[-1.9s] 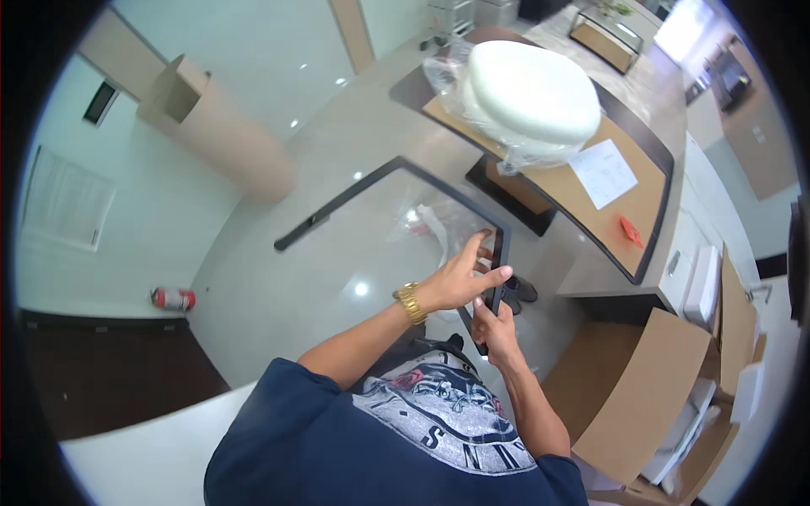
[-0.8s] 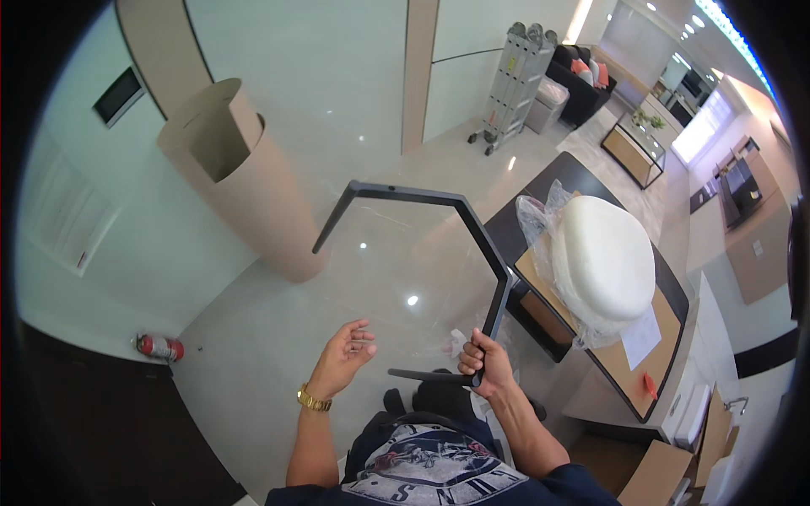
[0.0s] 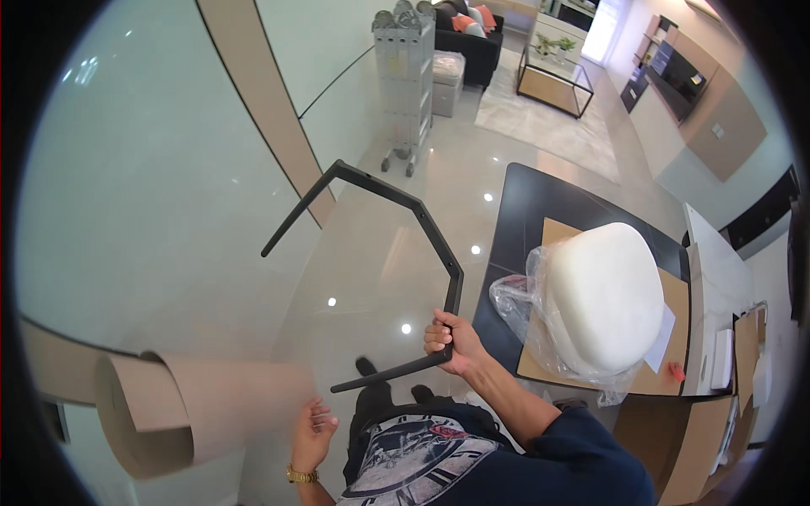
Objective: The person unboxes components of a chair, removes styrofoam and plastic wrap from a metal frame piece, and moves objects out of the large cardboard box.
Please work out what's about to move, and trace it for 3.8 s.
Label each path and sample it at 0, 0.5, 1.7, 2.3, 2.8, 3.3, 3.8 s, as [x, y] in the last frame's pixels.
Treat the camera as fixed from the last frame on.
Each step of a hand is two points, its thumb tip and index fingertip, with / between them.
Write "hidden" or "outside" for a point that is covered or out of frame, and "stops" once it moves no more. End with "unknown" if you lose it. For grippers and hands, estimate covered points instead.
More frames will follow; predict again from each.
black metal chair leg frame: [437, 237] [480, 163] [561, 99] [569, 107] [565, 96] [544, 103] [541, 105]
left hand: [337, 420]/[321, 399] [295, 249]/[291, 228] [480, 77]/[485, 73] [533, 70]/[523, 73] [551, 64]/[542, 66] [541, 80]/[534, 82] [537, 89]/[531, 90]
right hand: [437, 310]/[446, 323] [448, 203]/[451, 214] [541, 85]/[541, 86] [569, 102]/[570, 101] [580, 87]/[574, 90] [574, 134]/[575, 140] [577, 103]/[578, 108]

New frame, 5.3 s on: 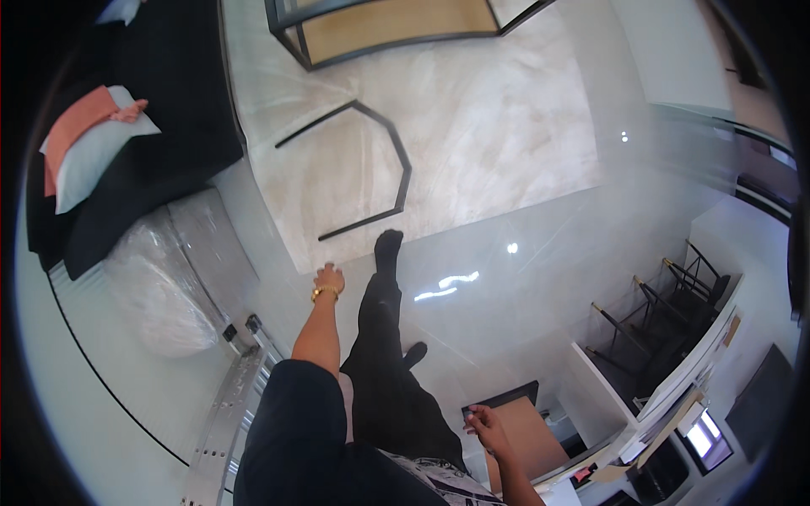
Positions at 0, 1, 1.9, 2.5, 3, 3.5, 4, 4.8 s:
left hand: [340, 269]/[331, 264] [474, 422]/[472, 416] outside outside outside/[469, 502] [464, 505]/[472, 498] [518, 499]/[524, 495] [569, 488]/[572, 485]
right hand: [469, 417]/[469, 409] [351, 474]/[348, 471] [327, 483]/[325, 479] outside/[338, 505] outside/[365, 504] outside [482, 501]/[481, 499] [592, 479]/[594, 477]

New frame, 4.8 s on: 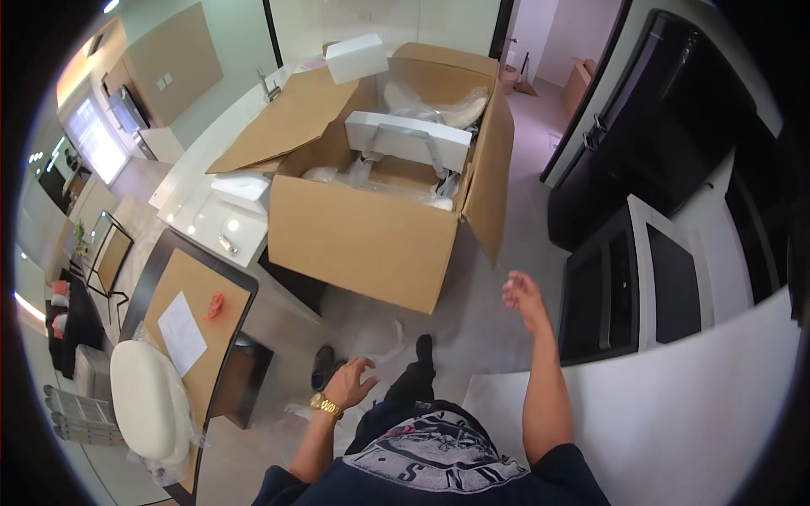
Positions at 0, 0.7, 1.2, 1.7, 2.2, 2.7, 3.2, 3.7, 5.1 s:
left hand: [378, 380]/[372, 367] [479, 208]/[462, 182] [461, 216]/[455, 212] [458, 213]/[454, 210] [451, 223]/[450, 224] [455, 232]/[452, 230] [456, 232]/[453, 230] [456, 230]/[452, 227] [394, 139]/[394, 158]
right hand: [508, 284]/[509, 277] [485, 184]/[474, 166] [493, 179]/[469, 165] [467, 122]/[453, 113] [407, 127]/[393, 113] [399, 119]/[397, 133] [400, 118]/[400, 134] [401, 115]/[399, 130] [410, 124]/[393, 112]

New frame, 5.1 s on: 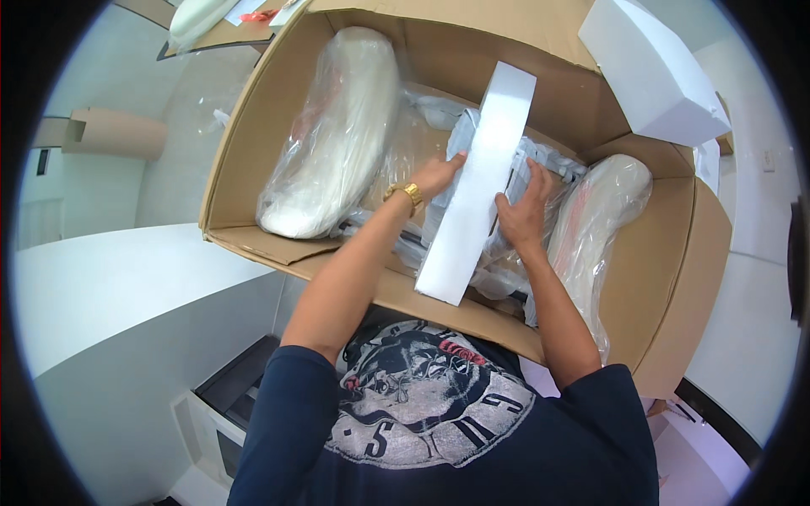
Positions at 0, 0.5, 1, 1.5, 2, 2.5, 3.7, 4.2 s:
left hand: [461, 160]/[443, 165] [458, 160]/[448, 160] [459, 163]/[446, 164] [397, 220]/[380, 182] [365, 234]/[352, 213] [365, 233]/[353, 220] [357, 255]/[352, 251] [362, 250]/[358, 240]
right hand: [505, 194]/[533, 161] [506, 195]/[541, 163] [516, 173]/[549, 145] [493, 96]/[542, 77] [503, 94]/[553, 73] [495, 100]/[547, 77] [465, 267]/[437, 260] [513, 269]/[452, 247]

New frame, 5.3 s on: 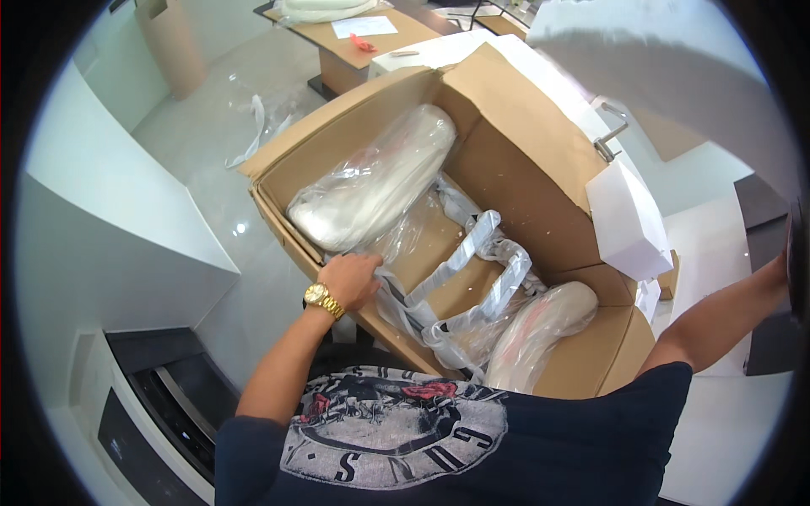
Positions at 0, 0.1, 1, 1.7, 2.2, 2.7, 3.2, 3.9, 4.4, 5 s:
plastic-wrapped cream chair backrest with frame: [532, 335] [532, 335] [532, 335] [535, 345] [537, 350] [530, 356] [526, 355] [511, 349] [514, 350] [529, 354]
white-wrapped metal chair leg frame: [491, 297] [491, 297] [491, 297] [491, 297] [491, 297] [491, 297] [491, 297] [484, 278] [491, 270] [491, 264]
left hand: [378, 284]/[375, 266] [379, 284]/[376, 265] [375, 282]/[370, 264] [369, 283]/[366, 264] [375, 284]/[371, 265] [380, 288]/[376, 270] [405, 306]/[404, 282] [495, 299]/[489, 287] [496, 296]/[488, 283] [492, 292]/[478, 271]

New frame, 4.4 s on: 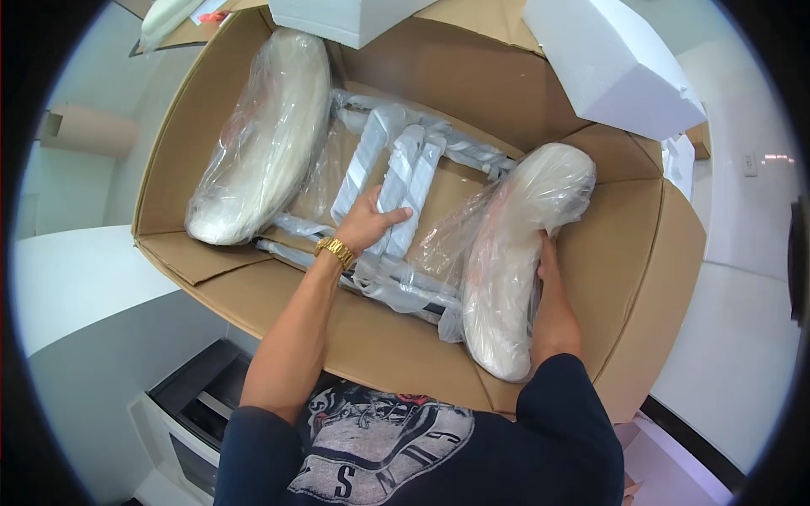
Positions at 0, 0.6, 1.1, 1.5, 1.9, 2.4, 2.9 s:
plastic-wrapped cream chair backrest with frame: [514, 253] [528, 257] [561, 273] [583, 284] [609, 303] [600, 340] [602, 342]
white-wrapped metal chair leg frame: [397, 180] [391, 174] [384, 170] [361, 184] [350, 186] [331, 151] [292, 146]
left hand: [412, 212]/[406, 196] [400, 211]/[384, 187] [400, 207]/[380, 176] [391, 216]/[391, 185] [381, 222]/[388, 193] [356, 148]/[368, 151] [320, 135]/[318, 131]
right hand: [542, 226]/[537, 232] [574, 212]/[557, 216] [609, 231]/[591, 232] [629, 249]/[625, 239] [664, 264]/[673, 249] [688, 258]/[694, 248] [692, 247]/[692, 236]

